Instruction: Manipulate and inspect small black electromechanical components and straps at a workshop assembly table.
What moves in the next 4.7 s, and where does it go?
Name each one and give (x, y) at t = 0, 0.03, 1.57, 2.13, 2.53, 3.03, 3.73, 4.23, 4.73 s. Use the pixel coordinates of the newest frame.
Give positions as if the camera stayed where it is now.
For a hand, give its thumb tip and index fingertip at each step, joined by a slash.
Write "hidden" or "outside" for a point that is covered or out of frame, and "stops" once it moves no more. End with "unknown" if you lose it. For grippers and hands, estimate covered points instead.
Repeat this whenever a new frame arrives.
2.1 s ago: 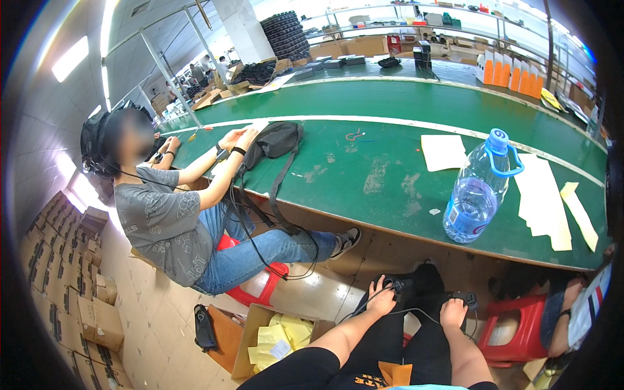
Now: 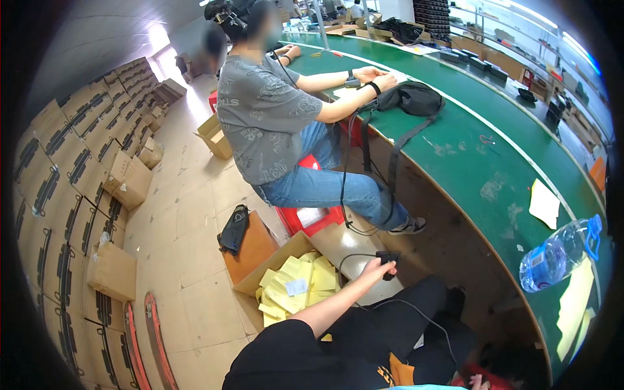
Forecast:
small black device with strap and cable: (388, 260) (389, 259) (462, 324) (462, 323) (462, 331) (456, 351) (471, 334) (457, 328) (455, 317)
small black device with strap and cable: hidden hidden (485, 352) (477, 348) (491, 347) (476, 375) (478, 365) (465, 356) (485, 359)
left hand: (393, 266)/(390, 275) (393, 264)/(393, 273) (458, 356)/(483, 338) (462, 349)/(464, 351) (459, 352)/(459, 354) (443, 376)/(455, 375) (470, 361)/(468, 366) (461, 352)/(463, 354) (459, 337)/(469, 332)
right hand: (479, 376)/(475, 379) (483, 375)/(479, 378) (478, 348)/(490, 334) (474, 344)/(489, 329) (467, 346)/(483, 331) (470, 368)/(495, 344) (473, 356)/(489, 337) (469, 366)/(467, 354) (484, 370)/(479, 356)

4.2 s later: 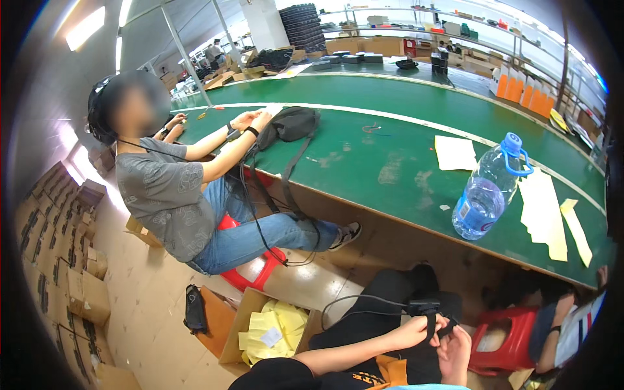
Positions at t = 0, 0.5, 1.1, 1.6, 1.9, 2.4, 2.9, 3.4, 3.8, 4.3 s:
small black device with strap and cable: (423, 307) (415, 299) (426, 314) (400, 294) (382, 279) (347, 250) (355, 219) (362, 153) (361, 158) (361, 159)
small black device with strap and cable: (449, 325) (472, 317) (452, 316) (441, 318) (490, 320) (538, 321) (536, 288) (551, 234) (544, 226) (546, 229)
left hand: (441, 325)/(445, 324) (430, 314)/(439, 304) (416, 331)/(427, 326) (406, 317)/(429, 317) (364, 272)/(386, 266) (355, 256)/(368, 232) (384, 210)/(380, 182) (382, 162)/(378, 144) (382, 163)/(374, 150) (380, 164)/(372, 150)
right hand: (459, 331)/(450, 322) (478, 326)/(464, 318) (440, 334)/(439, 334) (419, 338)/(406, 336) (505, 317)/(486, 304) (524, 314)/(528, 292) (536, 262)/(542, 253) (546, 221)/(551, 216) stops

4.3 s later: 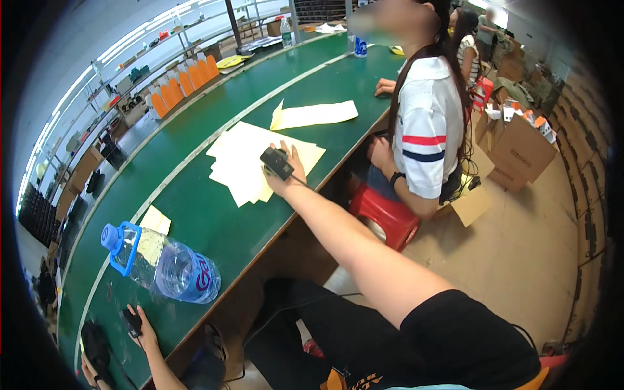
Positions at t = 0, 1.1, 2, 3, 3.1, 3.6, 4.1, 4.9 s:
small black device with strap and cable: (132, 322) (132, 326) (130, 322) (136, 324) (137, 321) (135, 320) (138, 315) (140, 311)
small black device with strap and cable: (277, 163) (266, 168) (279, 162) (280, 168) (285, 161) (296, 154) (306, 141) (310, 140)
left hand: (140, 309)/(128, 305) (138, 314)/(128, 311) (137, 308)/(127, 304) (137, 319)/(131, 316) (137, 317)/(130, 313) (142, 302)/(139, 310) (142, 305)/(148, 316) (144, 302)/(148, 312)
right hand: (265, 166)/(270, 151) (255, 178)/(260, 168) (262, 158)/(270, 132) (270, 158)/(273, 157) (274, 161)/(272, 154) (315, 143)/(307, 139) (291, 144)/(291, 144) (291, 152)/(297, 144)

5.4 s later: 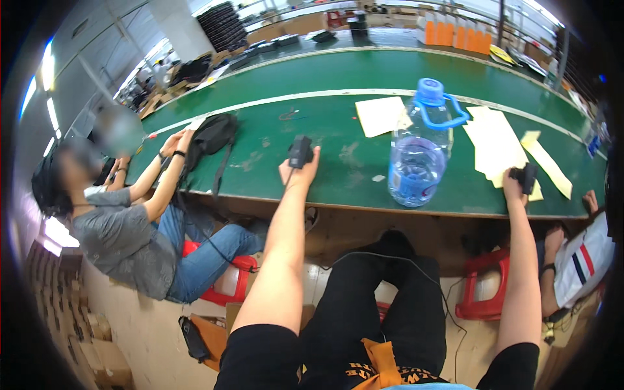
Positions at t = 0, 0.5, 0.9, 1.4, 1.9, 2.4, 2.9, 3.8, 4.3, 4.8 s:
small black device with strap and cable: (299, 151) (282, 156) (278, 155) (278, 156) (282, 155) (281, 159) (291, 161) (299, 161) stops
small black device with strap and cable: (525, 177) (512, 172) (511, 171) (511, 172) stops
left hand: (317, 151)/(305, 158) (305, 153)/(286, 154) (301, 152)/(284, 155) (300, 152)/(284, 155) (303, 152)/(286, 156) (299, 154)/(288, 156) (292, 157)/(290, 147) (296, 156)/(293, 149) (295, 157)/(290, 153) (296, 160)/(290, 154)
right hand: (511, 176)/(515, 168) (495, 165)/(498, 167) (496, 164)/(499, 166) (496, 161)/(499, 165) (494, 164)/(500, 168) (495, 165)/(501, 169) (496, 165)/(501, 168) stops

